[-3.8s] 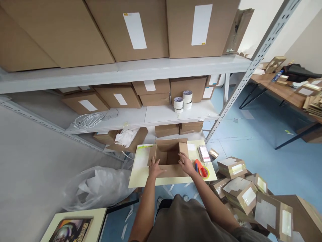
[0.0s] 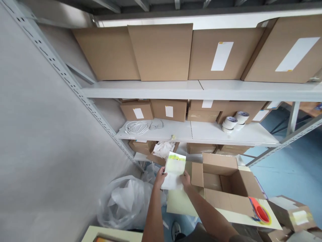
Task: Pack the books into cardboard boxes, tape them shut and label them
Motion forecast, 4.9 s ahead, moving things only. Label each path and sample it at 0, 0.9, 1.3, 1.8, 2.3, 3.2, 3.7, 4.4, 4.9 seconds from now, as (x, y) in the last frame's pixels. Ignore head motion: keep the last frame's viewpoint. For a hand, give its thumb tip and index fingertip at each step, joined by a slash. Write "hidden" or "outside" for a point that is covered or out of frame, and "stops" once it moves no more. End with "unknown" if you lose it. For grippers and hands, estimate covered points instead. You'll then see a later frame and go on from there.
brown cardboard box: (224, 183) (224, 183) (224, 183) (224, 181) (227, 184) (206, 175) (207, 173) (209, 174) (204, 172)
white and green book: (174, 171) (224, 167) (224, 182) (212, 176) stops
left hand: (168, 174)/(168, 168) (229, 177)/(223, 173) unknown
right hand: (179, 175)/(179, 170) (236, 165)/(229, 155) (234, 172)/(227, 163) (244, 180)/(241, 169) (253, 189)/(250, 179) (223, 192)/(219, 182) (218, 183)/(218, 169) (225, 180)/(220, 175) (223, 181)/(225, 175)

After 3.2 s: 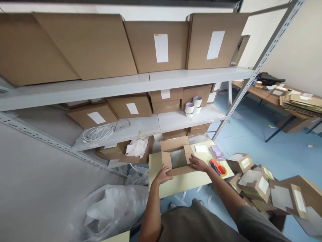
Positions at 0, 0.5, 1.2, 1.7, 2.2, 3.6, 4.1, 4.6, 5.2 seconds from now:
brown cardboard box: (178, 158) (178, 156) (179, 156) (177, 156) (177, 156) (190, 161) (189, 161) (191, 161) (193, 161)
orange and blue tape dispenser: (218, 167) (218, 167) (218, 167) (218, 167) (218, 167) (218, 166) (216, 160) (215, 153) (201, 156)
left hand: (173, 179)/(172, 170) (174, 176)/(172, 168) (172, 168)/(170, 167) (167, 162)/(160, 157) (166, 142)/(161, 139) (178, 157)/(174, 158) (178, 157)/(173, 156) (179, 157)/(175, 156) (179, 156)/(173, 152)
right hand: (192, 166)/(189, 160) (188, 161)/(187, 150) (191, 156)/(189, 154) (191, 158)/(193, 152) (191, 158)/(194, 152) (219, 168)/(218, 164) unknown

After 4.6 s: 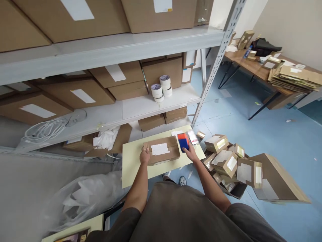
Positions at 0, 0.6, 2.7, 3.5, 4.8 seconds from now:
orange and blue tape dispenser: (183, 142) (165, 148) (165, 145) (158, 150) (179, 143)
right hand: (183, 148)/(183, 145) (166, 150)/(166, 150) (166, 145)/(172, 147) (155, 152)/(162, 148) (176, 144)/(184, 144)

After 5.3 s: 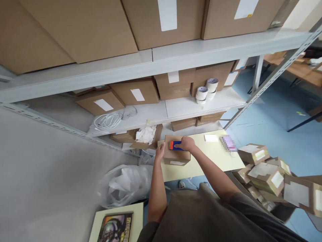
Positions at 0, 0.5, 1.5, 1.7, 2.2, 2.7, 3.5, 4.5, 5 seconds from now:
brown cardboard box: (177, 151) (187, 151) (210, 149) (210, 149) (205, 147) (188, 151) (198, 152) (173, 154) (175, 152)
orange and blue tape dispenser: (204, 146) (183, 145) (218, 146) (220, 147) (236, 150) (183, 149) (233, 150) (180, 149) (201, 151)
left hand: (164, 143)/(165, 146) (175, 144)/(177, 147) (199, 141)/(198, 143) (200, 141)/(198, 143) (194, 140)/(194, 143) (169, 145)/(170, 147) (182, 147)/(181, 148) (165, 149)/(163, 149) (168, 146)/(165, 147)

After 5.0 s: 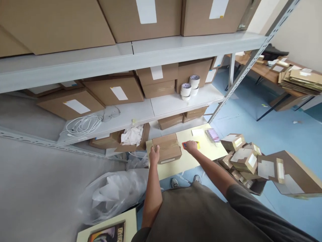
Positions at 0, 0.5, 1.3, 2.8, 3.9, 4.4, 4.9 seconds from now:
brown cardboard box: (166, 149) (168, 148) (173, 145) (177, 137) stops
orange and blue tape dispenser: (190, 145) (208, 146) stops
white shipping label: (198, 132) (198, 132) (198, 132) (197, 130) (203, 125) (207, 125) (208, 124)
right hand: (184, 148)/(189, 146) (203, 145)/(203, 145) (186, 140)/(184, 139) (201, 135)/(200, 132) (210, 122)/(211, 125) (215, 122)/(217, 125) (214, 122)/(214, 123)

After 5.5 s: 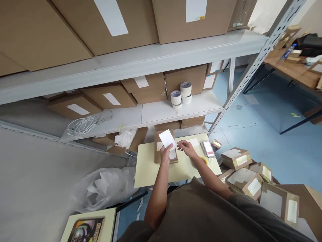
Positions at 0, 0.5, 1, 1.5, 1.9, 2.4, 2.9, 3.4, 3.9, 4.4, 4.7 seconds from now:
white shipping label: (168, 140) (169, 137) (169, 138) (172, 138) (170, 137) (180, 145) (174, 141) (155, 140) (151, 138) (159, 139) (165, 139)
left hand: (173, 143)/(171, 142) (174, 141)/(172, 139) (175, 141)/(173, 140) (177, 142)/(175, 141) (176, 142)/(174, 140) (180, 143)/(178, 142) (172, 146)/(174, 144) (152, 144)/(154, 143) (147, 143)/(148, 141) (155, 143)/(157, 141) (160, 144)/(161, 142)
right hand: (179, 143)/(178, 144) (179, 144)/(178, 147) (180, 145)/(180, 147) (181, 145)/(181, 147) (181, 145)/(181, 147) (181, 144)/(181, 147) (172, 144)/(173, 147) (152, 142)/(154, 145) (147, 141)/(149, 143) (154, 142)/(156, 144) (160, 142)/(161, 145)

